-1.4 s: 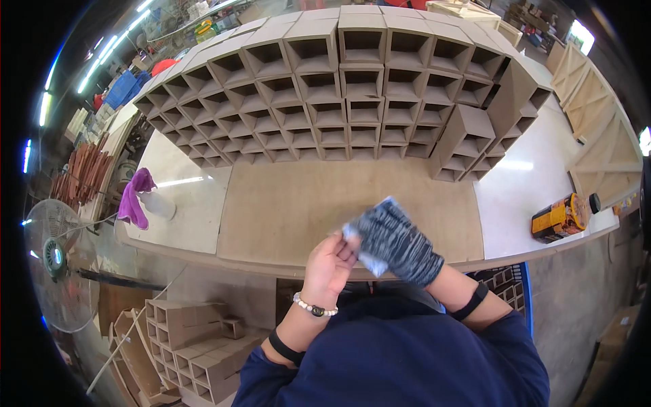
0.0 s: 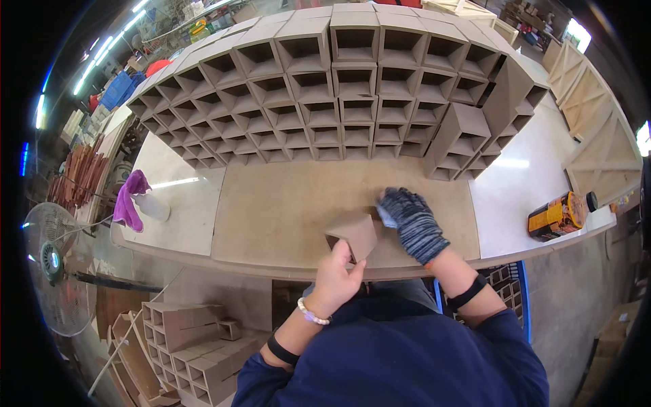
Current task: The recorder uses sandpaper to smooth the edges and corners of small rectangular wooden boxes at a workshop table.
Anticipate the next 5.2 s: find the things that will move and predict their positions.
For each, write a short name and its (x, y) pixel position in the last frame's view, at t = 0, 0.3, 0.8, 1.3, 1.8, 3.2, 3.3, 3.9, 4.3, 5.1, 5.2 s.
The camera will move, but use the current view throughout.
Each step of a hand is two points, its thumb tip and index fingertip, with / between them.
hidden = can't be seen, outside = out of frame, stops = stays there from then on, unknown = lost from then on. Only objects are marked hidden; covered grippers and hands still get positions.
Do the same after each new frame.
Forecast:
small wooden box: (352, 236) (353, 239) (352, 240) (349, 244) (344, 236) (345, 241) (353, 240) (350, 246) (329, 239) (340, 245) (345, 255)
blue-backed sandpaper sheet: (387, 213) (382, 228) (380, 233) (396, 212) (363, 258) (368, 246) (392, 214) (381, 222) (357, 248) (372, 260) (376, 240)
left hand: (365, 261)/(360, 244) (366, 269)/(360, 258) (364, 270)/(359, 262) (354, 255)/(350, 237) (364, 264)/(358, 245) (367, 270)/(357, 267) (364, 270)/(357, 262) (362, 263)/(358, 257) (350, 263)/(346, 248) (324, 247)/(339, 248) (326, 251)/(343, 250)
right hand: (381, 220)/(371, 201) (378, 231)/(369, 210) (388, 233)/(375, 210) (395, 221)/(387, 190) (369, 245)/(357, 219) (372, 244)/(361, 222) (391, 219)/(382, 198) (393, 224)/(376, 195) (364, 240)/(346, 215) (372, 269)/(353, 255) (374, 259)/(354, 241)

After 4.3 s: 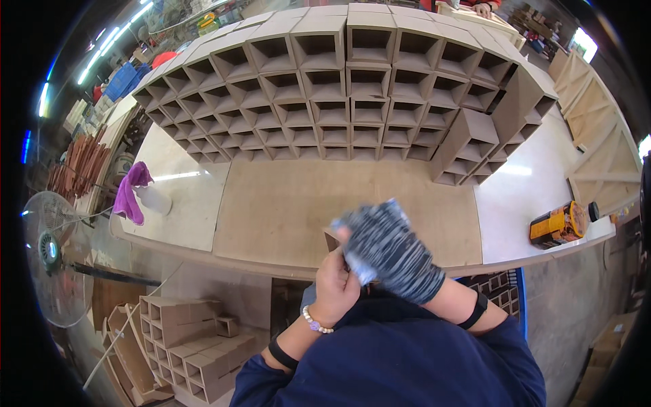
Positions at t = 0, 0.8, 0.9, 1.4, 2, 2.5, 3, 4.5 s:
small wooden box: (337, 238) (348, 245) (352, 254) (357, 251) (363, 261) (352, 249) (339, 241) (348, 235)
blue-backed sandpaper sheet: (365, 248) (380, 260) (385, 241) (397, 223) (396, 216) (397, 227) (377, 253) (386, 245)
left hand: (357, 263)/(353, 248) (332, 246)/(347, 247) (334, 249)/(351, 249) (335, 245)/(349, 241) (334, 248)/(355, 242) (338, 261)/(343, 236) (343, 271)/(343, 251) (350, 253)/(356, 237)
right hand: (373, 240)/(357, 214) (380, 270)/(361, 254) (381, 259)/(363, 241) (391, 235)/(376, 216) (393, 226)/(377, 204) (400, 233)/(385, 206) (377, 248)/(358, 230) (387, 249)/(368, 224)

